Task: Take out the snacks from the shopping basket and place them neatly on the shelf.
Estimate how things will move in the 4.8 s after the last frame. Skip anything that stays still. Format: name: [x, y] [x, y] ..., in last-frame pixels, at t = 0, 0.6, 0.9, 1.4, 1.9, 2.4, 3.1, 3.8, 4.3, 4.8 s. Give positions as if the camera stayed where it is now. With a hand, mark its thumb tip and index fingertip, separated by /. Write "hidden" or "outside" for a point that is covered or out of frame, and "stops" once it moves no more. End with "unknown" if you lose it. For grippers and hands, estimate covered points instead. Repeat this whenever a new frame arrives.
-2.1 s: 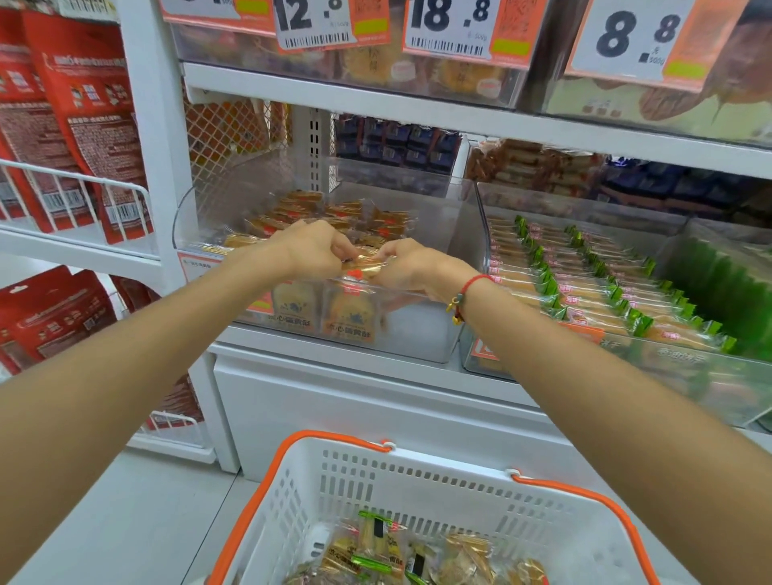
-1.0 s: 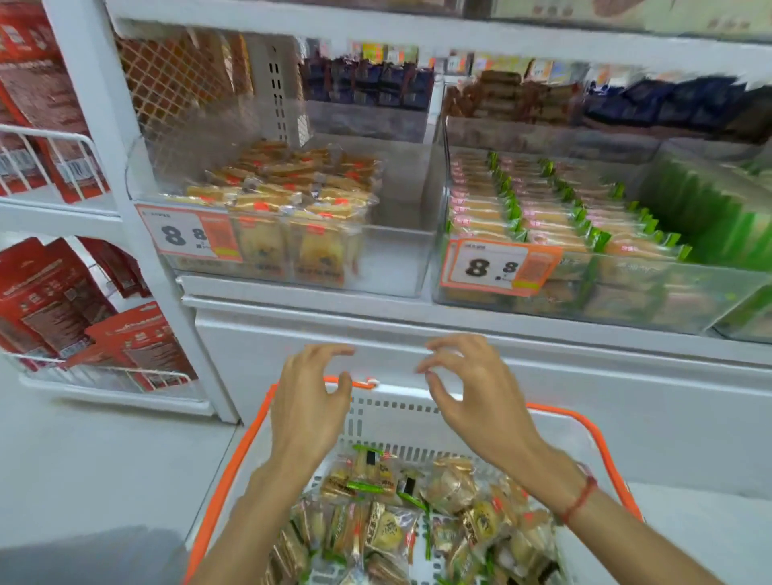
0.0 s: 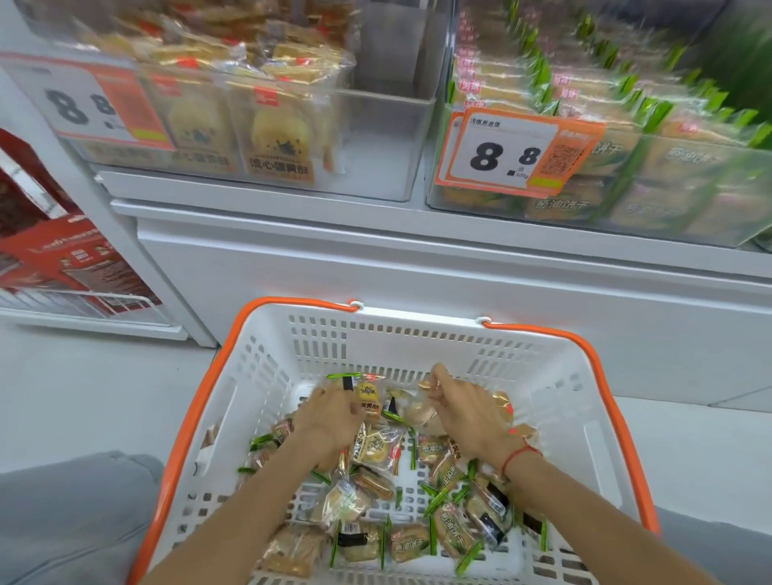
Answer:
yellow pastry in clear wrapper: [423, 408] [454, 346] [448, 127] outside outside [391, 16] [389, 42] [388, 52] stops
left hand: [362, 401]/[359, 409] [422, 344]/[414, 329] [421, 233]/[386, 174] [402, 36]/outside outside [396, 17]/outside [379, 25]/outside [365, 215]/[364, 206] [341, 429]/[342, 394] [334, 411]/[342, 372]
right hand: [437, 398]/[430, 388] [460, 397]/[463, 365] [449, 186]/[470, 126] outside [424, 6]/outside [428, 9]/outside [431, 13]/outside [461, 204]/[456, 170] [399, 434]/[405, 399] [380, 413]/[365, 391]

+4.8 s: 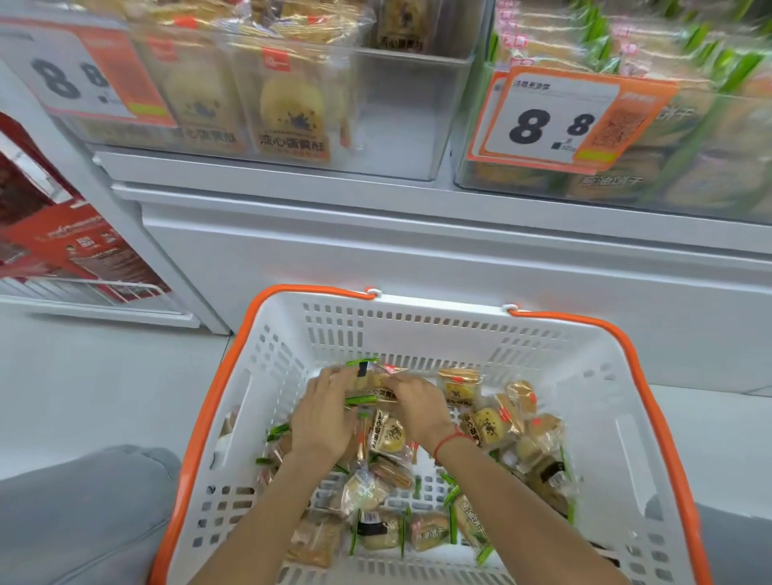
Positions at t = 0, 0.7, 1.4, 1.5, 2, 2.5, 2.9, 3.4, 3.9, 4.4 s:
yellow pastry in clear wrapper: [384, 384] [436, 402] [542, 18] hidden outside [413, 1] [409, 20] [412, 9] stops
left hand: [351, 402]/[358, 362] [422, 338]/[409, 354] [437, 147]/[434, 92] [430, 55]/outside outside outside outside outside [354, 310]/[362, 288] [355, 452]/[354, 409]
right hand: [398, 402]/[382, 380] [434, 372]/[417, 360] [477, 125]/[471, 64] outside [453, 1]/outside [455, 13]/outside outside outside [465, 339]/[451, 322] [412, 448]/[409, 415]

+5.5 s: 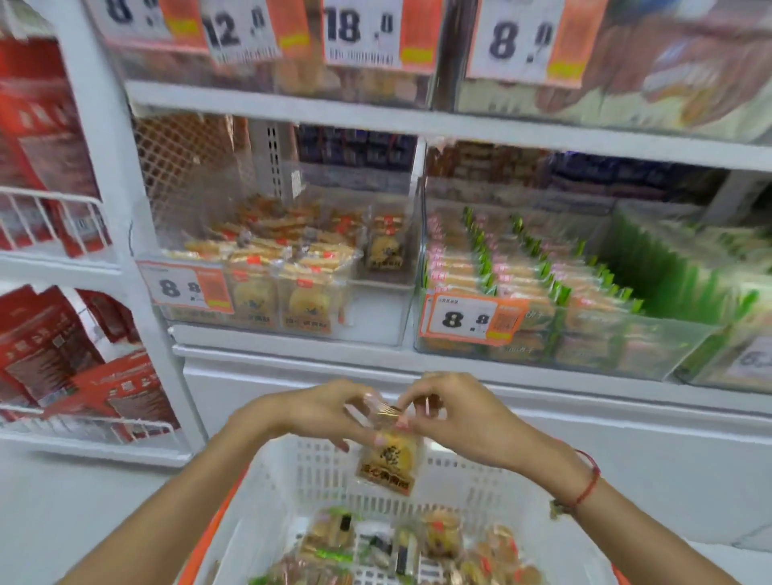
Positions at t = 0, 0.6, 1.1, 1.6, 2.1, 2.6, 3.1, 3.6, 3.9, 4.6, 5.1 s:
yellow pastry in clear wrapper: [390, 452] [376, 206] [389, 219] [388, 229] [382, 254] [385, 244] [381, 250] stops
left hand: [383, 443]/[387, 423] [368, 208]/[361, 193] [380, 215]/[381, 210] [374, 227]/[375, 210] [376, 256]/[379, 230] [373, 233]/[382, 213] [367, 229]/[380, 219] [389, 233]/[390, 210] [397, 335]/[394, 328] outside/[333, 559] [366, 552]/[367, 546]
right hand: [398, 417]/[391, 416] [418, 231]/[414, 204] [442, 230]/[428, 230] [439, 251]/[435, 245] [439, 254]/[436, 245] [440, 254]/[437, 245] [439, 255]/[435, 244] [444, 250]/[440, 240] [462, 334]/[455, 315] outside outside

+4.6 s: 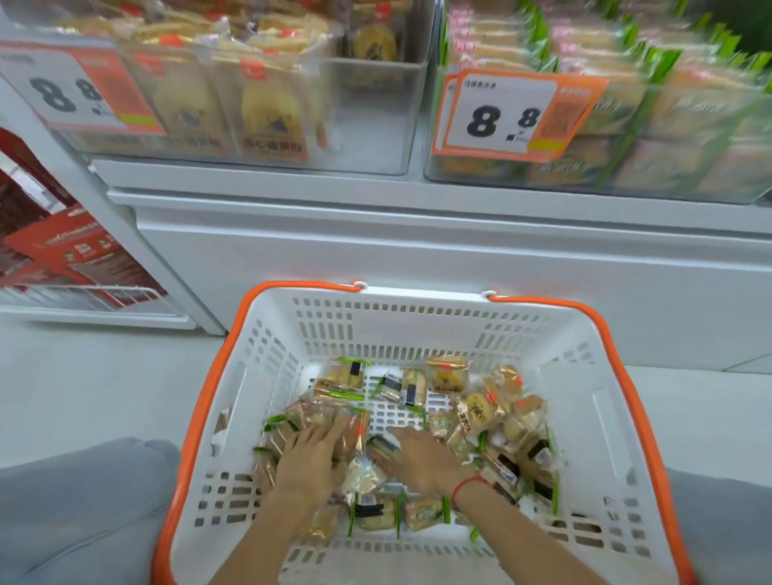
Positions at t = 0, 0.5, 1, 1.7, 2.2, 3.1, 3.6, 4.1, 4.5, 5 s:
green-edged cracker packet: [384, 452] [406, 424] [526, 271] outside outside outside hidden hidden hidden hidden
left hand: [346, 454]/[346, 404] [376, 399]/[377, 393] [498, 243]/[495, 233] outside outside outside outside [462, 230]/[460, 221] [361, 414]/[364, 379] [371, 442]/[340, 420]
right hand: [390, 463]/[387, 423] [409, 442]/[404, 424] [537, 272]/[526, 240] outside outside outside outside [529, 311]/[523, 307] [479, 418]/[458, 392] [459, 431]/[469, 421]

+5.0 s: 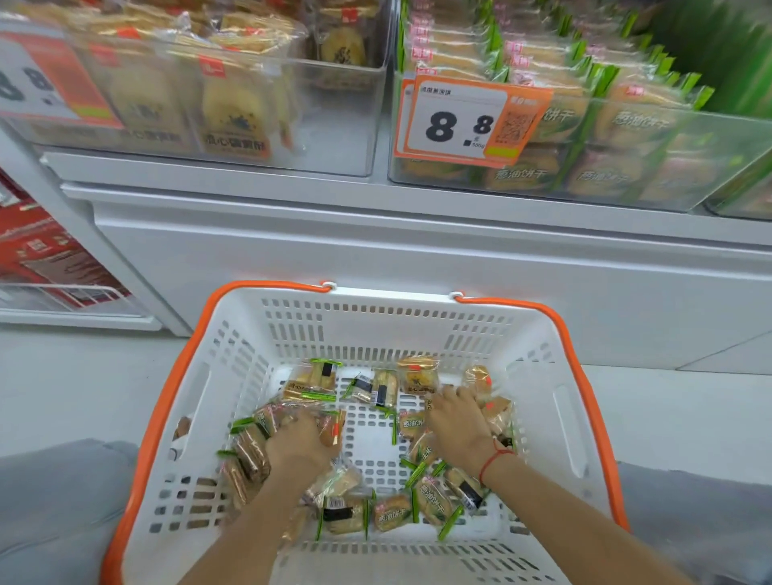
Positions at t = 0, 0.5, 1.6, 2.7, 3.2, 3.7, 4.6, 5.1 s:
green-edged cracker packet: hidden [384, 329] outside [626, 10] hidden hidden hidden hidden
yellow pastry in clear wrapper: [458, 416] [458, 416] hidden hidden hidden hidden [443, 410] [417, 375]
left hand: [340, 441]/[310, 420] [409, 345]/[387, 309] outside outside outside [496, 162]/[499, 145] [327, 456]/[332, 426] [408, 359]/[403, 370]
right hand: [428, 429]/[438, 419] [385, 328]/[378, 336] outside [646, 15]/outside [660, 11]/outside [529, 252]/[531, 234] [464, 429]/[441, 377] [414, 394]/[407, 353]

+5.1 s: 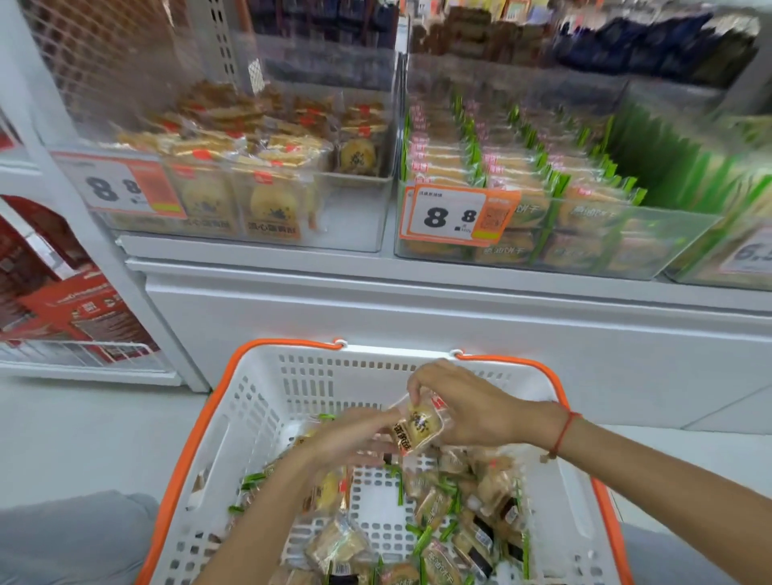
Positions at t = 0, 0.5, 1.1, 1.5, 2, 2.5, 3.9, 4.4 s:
yellow pastry in clear wrapper: [421, 425] [389, 274] [322, 75] [351, 131] [358, 155] stops
green-edged cracker packet: [416, 482] hidden hidden hidden hidden hidden [425, 479] [497, 308]
left hand: [412, 409]/[408, 420] [382, 288]/[383, 279] [252, 118]/[261, 114] [247, 117]/[257, 121] [247, 121]/[256, 118] [264, 119]/[267, 101] [363, 495]/[368, 472] [479, 311]/[487, 308]
right hand: [419, 443]/[411, 403] [389, 267]/[397, 222] [329, 67]/[328, 24] [348, 122]/[339, 87] [357, 135]/[351, 118] [321, 142]/[308, 114] [433, 481]/[438, 480] [506, 326]/[490, 284]

